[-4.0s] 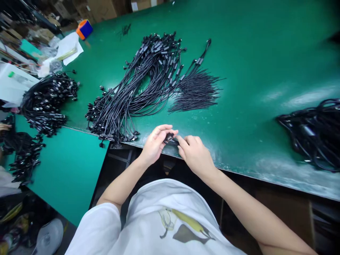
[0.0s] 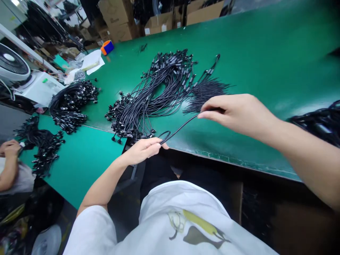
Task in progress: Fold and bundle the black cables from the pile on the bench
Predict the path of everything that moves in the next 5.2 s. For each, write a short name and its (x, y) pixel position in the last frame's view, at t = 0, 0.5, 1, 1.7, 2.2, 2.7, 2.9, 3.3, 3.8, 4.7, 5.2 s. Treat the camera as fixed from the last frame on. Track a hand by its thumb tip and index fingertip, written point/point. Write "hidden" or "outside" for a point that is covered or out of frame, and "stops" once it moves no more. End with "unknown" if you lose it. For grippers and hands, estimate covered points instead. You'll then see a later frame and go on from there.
black cable: (182, 127) (175, 115) (181, 103) (184, 128) (186, 131) (186, 135) (183, 132) (184, 127) (182, 133) (186, 149) (188, 160)
left hand: (160, 145)/(165, 149) (138, 124)/(142, 112) (143, 117)/(151, 115) (183, 134)/(181, 142) (178, 129)/(177, 144) (174, 126)/(178, 140) (170, 124)/(174, 139) (169, 125)/(178, 137) (194, 147)/(185, 144) (185, 138)/(187, 155) (195, 148)/(195, 163)
right hand: (199, 113)/(202, 114) (215, 134)/(207, 126) (225, 122)/(216, 119) (184, 137)/(188, 141) (187, 130)/(188, 136) (194, 125)/(189, 125) (190, 125)/(185, 130) (195, 122)/(190, 127) (187, 126)/(181, 130) (188, 134)/(183, 135) (198, 150)/(197, 150)

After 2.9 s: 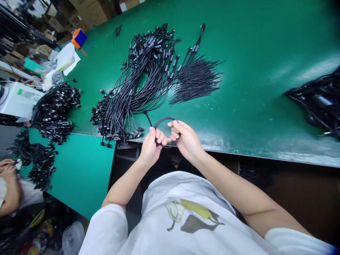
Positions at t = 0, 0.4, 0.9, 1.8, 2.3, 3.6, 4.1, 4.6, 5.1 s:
black cable: (166, 131) (166, 125) (166, 131) (171, 148) (175, 159) (171, 120) (177, 123) (181, 134) (170, 144)
black twist tie: hidden hidden hidden hidden hidden (210, 85) (188, 122) hidden hidden
left hand: (151, 125)/(158, 140) (151, 125)/(161, 137) (179, 146)/(172, 142) (169, 137)/(175, 154) (180, 147)/(183, 161) (172, 123)/(172, 132) (177, 128)/(181, 125) (174, 144)/(180, 136) (171, 147)/(167, 130)
right hand: (172, 122)/(169, 127) (177, 118)/(174, 123) (168, 125)/(164, 128) (171, 132)/(167, 134) (184, 147)/(185, 146) (209, 85)/(209, 87) (192, 118)/(190, 120) (172, 152)/(173, 151) (169, 151)/(169, 146)

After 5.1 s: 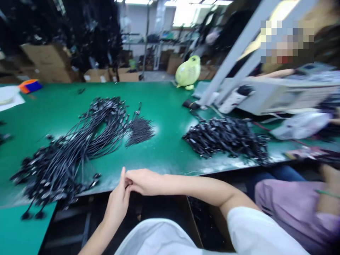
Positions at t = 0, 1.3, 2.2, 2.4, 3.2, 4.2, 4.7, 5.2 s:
black cable: (128, 183) hidden (127, 170) (123, 175) (135, 164) (144, 155) hidden hidden
left hand: (130, 185)/(125, 169) (142, 186)/(140, 185) (122, 166)/(126, 167) (127, 171)/(129, 179) (139, 174)/(139, 170) (146, 174)/(149, 162) unknown
right hand: (128, 190)/(127, 184) (136, 187)/(142, 188) (131, 169)/(136, 173) (131, 177)/(136, 180) (139, 170)/(144, 176) (149, 160)/(146, 153) unknown

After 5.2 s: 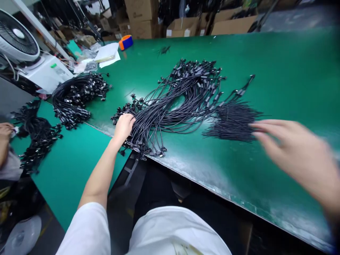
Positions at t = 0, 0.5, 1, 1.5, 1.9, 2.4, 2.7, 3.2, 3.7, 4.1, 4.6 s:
black cable: hidden (147, 82) (137, 69) (151, 51) (189, 173) (210, 170) (193, 142) (210, 171) (212, 170) (207, 176) (221, 194)
left hand: (134, 118)/(135, 118) (114, 122)/(116, 125) (81, 119)/(83, 128) (46, 124)/(48, 130) (182, 177)/(185, 174) (195, 182)/(196, 189) (150, 139)/(163, 136) (217, 184)/(207, 188) (206, 168)/(201, 183) (217, 204)/(200, 188) (232, 210)/(220, 202)
right hand: (235, 133)/(224, 120) (170, 58)/(168, 70) (192, 54)/(190, 71) (241, 18)/(243, 3) (200, 180)/(206, 181) (233, 164)/(228, 162) (245, 167)/(234, 158) (209, 185)/(215, 186) (227, 163)/(216, 167) (216, 174)/(204, 170) (239, 171)/(218, 178)

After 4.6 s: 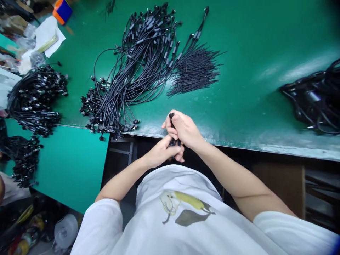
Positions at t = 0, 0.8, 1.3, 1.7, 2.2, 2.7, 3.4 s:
black cable: (174, 139) (179, 129) (166, 115) (165, 114) (169, 114) (171, 128) (160, 124)
black twist tie: hidden hidden hidden (190, 65) (164, 120) (164, 134) (158, 129)
left hand: (184, 147)/(180, 146) (178, 123)/(183, 136) (164, 117)/(165, 127) (164, 117)/(166, 126) (166, 120)/(172, 118) (166, 135)/(172, 138) (155, 125)/(160, 130)
right hand: (174, 113)/(170, 127) (183, 98)/(182, 118) (203, 54)/(198, 64) (192, 64)/(191, 66) (173, 125)/(172, 127) (167, 141)/(168, 139) (160, 131)/(167, 136)

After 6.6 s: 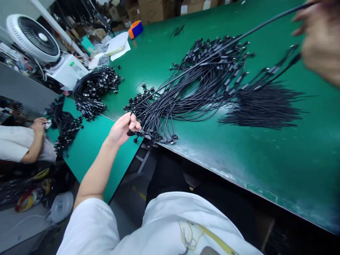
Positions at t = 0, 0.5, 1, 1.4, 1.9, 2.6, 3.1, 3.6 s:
black cable: (218, 51) (225, 126) (201, 169) (208, 143) (214, 143) (220, 156) (220, 169) (234, 166)
left hand: (131, 112)/(131, 121) (126, 126)/(129, 125) (192, 155)/(202, 151) (184, 144)/(182, 156) (204, 140)/(206, 148) (214, 154)/(204, 165) (222, 186)/(217, 181) (238, 169)/(233, 180)

